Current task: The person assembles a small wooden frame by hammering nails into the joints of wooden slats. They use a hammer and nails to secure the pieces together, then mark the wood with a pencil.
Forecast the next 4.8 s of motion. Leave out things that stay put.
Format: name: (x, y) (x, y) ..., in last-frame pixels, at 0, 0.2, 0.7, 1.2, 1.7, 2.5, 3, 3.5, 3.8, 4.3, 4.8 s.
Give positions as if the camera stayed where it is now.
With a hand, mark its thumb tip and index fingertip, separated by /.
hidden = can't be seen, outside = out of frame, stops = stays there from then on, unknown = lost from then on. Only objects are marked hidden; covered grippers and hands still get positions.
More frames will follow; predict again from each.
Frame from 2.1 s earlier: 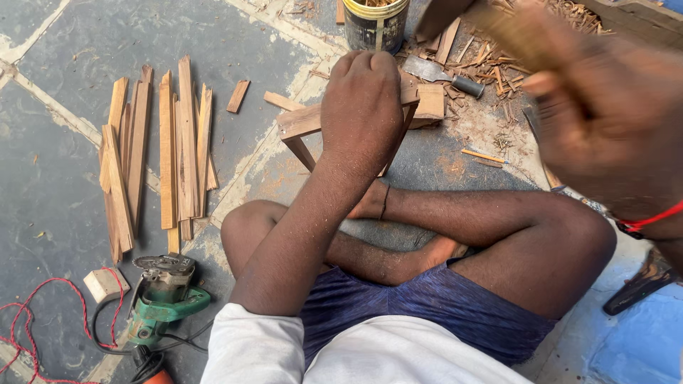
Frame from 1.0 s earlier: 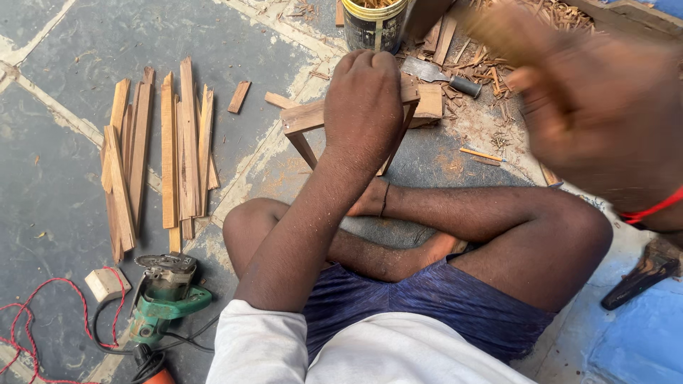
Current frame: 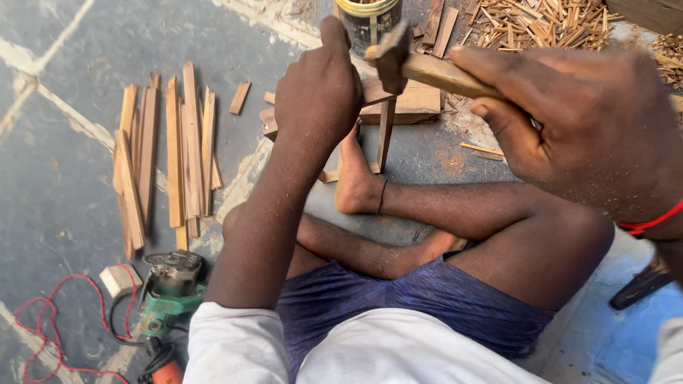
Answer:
hammer with wooden handle: (432, 70) (408, 62) (404, 65) (404, 78) (396, 56) (379, 24) (408, 56) (421, 21) (439, 2) (446, 85) (481, 32)
wooden slat frame: (371, 96) (376, 99) (383, 102) (376, 103) (378, 99) (385, 101) stops
left hand: (342, 63)/(335, 42) (341, 61)/(333, 51) (347, 61)/(336, 48) (339, 65)/(328, 27) (340, 47)/(332, 27) (356, 58)/(350, 52) (346, 46)/(321, 28) (353, 61)/(336, 39) (361, 78)/(349, 79) stops
right hand: (481, 110)/(467, 55) (466, 95)/(441, 45) (454, 87)/(436, 45) (459, 92)/(441, 55) (447, 61)/(433, 44) (424, 44)/(416, 28) (455, 63)/(450, 46) (465, 40)/(449, 11) (476, 48)/outside (494, 131)/(485, 82) (487, 93)/(485, 34)

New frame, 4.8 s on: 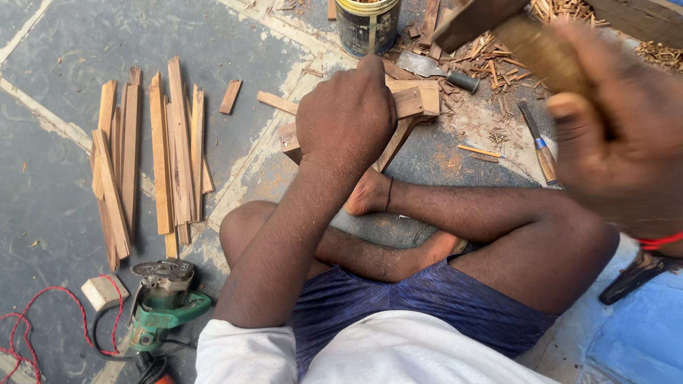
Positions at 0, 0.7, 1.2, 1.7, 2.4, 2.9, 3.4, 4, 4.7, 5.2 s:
hammer with wooden handle: (528, 43) (541, 81) (482, 97) (489, 100) (455, 66) (453, 67) (470, 90) (478, 95) (465, 141) (462, 132)
right hand: (530, 107)/(533, 45) (546, 132)/(574, 77) (500, 138)/(498, 83) (501, 134)/(502, 101) (434, 105)/(444, 65) (434, 96)/(439, 65) (432, 113)/(462, 82) (460, 110)/(460, 100) (456, 153)/(458, 139) (458, 148)/(453, 126)

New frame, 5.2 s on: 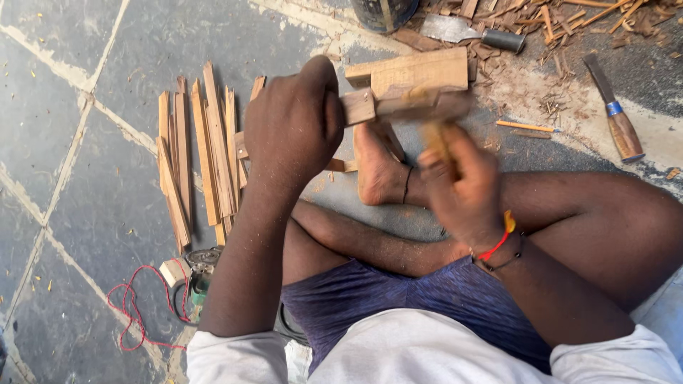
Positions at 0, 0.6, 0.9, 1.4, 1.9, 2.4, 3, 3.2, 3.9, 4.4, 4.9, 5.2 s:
hammer with wooden handle: (433, 130) (431, 131) (428, 138) (432, 142) (461, 122) (443, 134) (384, 85) (414, 83) (516, 77) (585, 73) outside outside
wooden slat frame: (355, 109) (362, 113) (360, 114) (354, 118) (360, 122) (360, 122) (361, 105) (361, 101) (365, 105) (360, 117) (320, 125) (320, 125)
left hand: (326, 90)/(324, 94) (383, 130)/(370, 81) (372, 120)/(357, 95) (366, 123)/(354, 90) (364, 122)/(350, 98) (367, 119)/(345, 100) (353, 116)/(334, 97) (353, 115)/(335, 94) (358, 118)/(343, 96) (425, 136)/(414, 76) (544, 123)/(550, 124) (543, 124)/(544, 124)
right hand: (426, 151)/(425, 123) (428, 154)/(424, 124) (425, 161)/(421, 129) (425, 158)/(424, 133) (449, 132)/(444, 118) (434, 137)/(434, 127) (347, 159)/(401, 66) (360, 124)/(352, 63) (356, 138)/(356, 92) (565, 96)/(593, 65) outside outside

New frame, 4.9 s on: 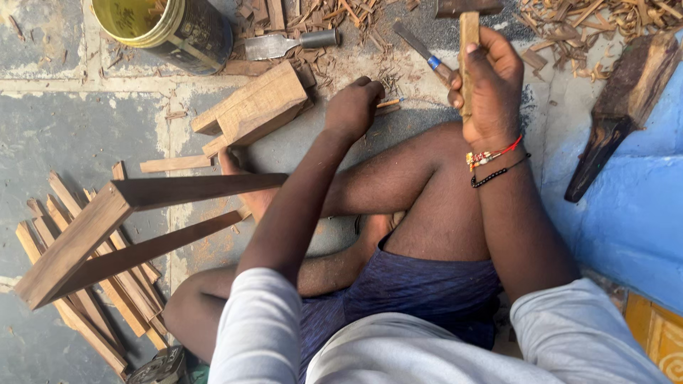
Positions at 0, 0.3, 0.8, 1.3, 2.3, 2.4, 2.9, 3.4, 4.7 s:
hammer with wooden handle: (470, 45) (472, 49) (463, 50) (453, 51) (449, 66) (451, 57) (446, 55) (426, 76) (52, 285)
wooden slat frame: (144, 219) (144, 219) (144, 219) (144, 219) (144, 219) (144, 219) (144, 219) (144, 219) (81, 259)
small metal nail: hidden hidden hidden hidden (359, 127) (354, 112) hidden hidden (53, 240)
left hand: (373, 97)/(379, 95) (380, 93)/(383, 92) (381, 95)/(378, 84) (371, 99)/(374, 99) (351, 126)/(352, 118) (353, 113)/(353, 107) (373, 79)/(372, 76) (298, 198)/(296, 194) (70, 233)/outside
right hand: (473, 46)/(468, 32) (475, 48)/(468, 38) (460, 50)/(457, 42) (456, 41)/(448, 39) (454, 55)/(448, 52) (459, 48)/(453, 47) (444, 44)/(441, 44) (426, 74)/(425, 70) (84, 303)/(20, 269)

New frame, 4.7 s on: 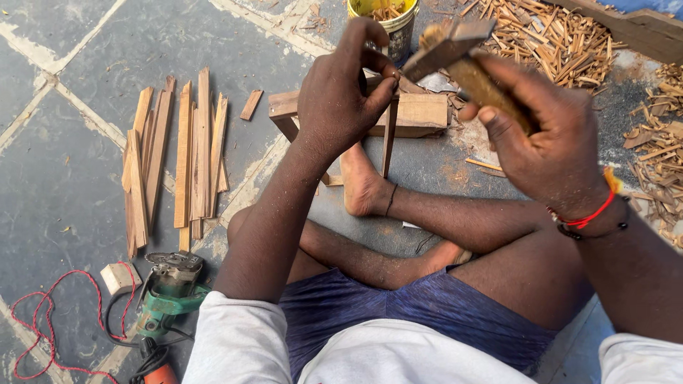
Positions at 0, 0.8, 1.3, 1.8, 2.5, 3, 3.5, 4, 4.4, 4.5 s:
hammer with wooden handle: (475, 80) (501, 42) (442, 64) (460, 41) (498, 55) (487, 51) (460, 57) (514, 21) (480, 82) (495, 75)
wooden slat frame: (297, 111) (299, 108) (300, 107) (305, 105) (400, 106) (411, 108) stops
left hand: (394, 78)/(380, 37) (399, 79)/(377, 38) (400, 77)/(378, 41) (402, 75)/(382, 41) (372, 56)/(367, 45) (381, 71)/(374, 64) (384, 65)/(375, 64) (382, 65)/(375, 63) (387, 64)/(379, 63) (388, 62)/(381, 60)
right hand: (474, 102)/(473, 60) (479, 77)/(470, 45) (480, 85)/(466, 57) (477, 93)/(463, 41) (509, 88)/(516, 46) (510, 85)/(503, 31) (498, 88)/(479, 32) (529, 70)/(538, 19) (493, 103)/(491, 63) (505, 104)/(499, 68)

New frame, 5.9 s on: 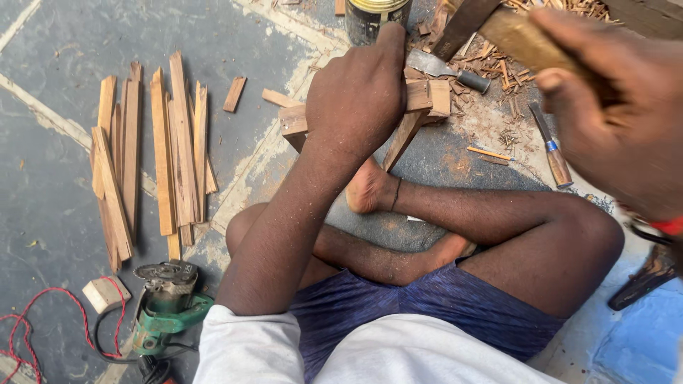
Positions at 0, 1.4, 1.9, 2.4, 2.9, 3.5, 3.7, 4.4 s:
hammer with wooden handle: (514, 37) (445, 123) (442, 122) (440, 120) (438, 118) (440, 119) (438, 119) (417, 113)
wooden slat frame: (412, 102) (343, 119) stops
left hand: (395, 59)/(390, 42) (529, 155)/(530, 154) (520, 154)/(523, 156) (524, 155)/(523, 154) (526, 155)/(529, 154) (534, 145)/(536, 145) (534, 144)/(542, 141) (540, 146)/(546, 138)
right hand: (556, 80)/(553, 35) (426, 134)/(434, 121) (425, 134)/(427, 124) (422, 134)/(426, 125) (417, 135)/(424, 124) (420, 135)/(427, 124) (417, 135)/(426, 124) (397, 138)/(406, 126)

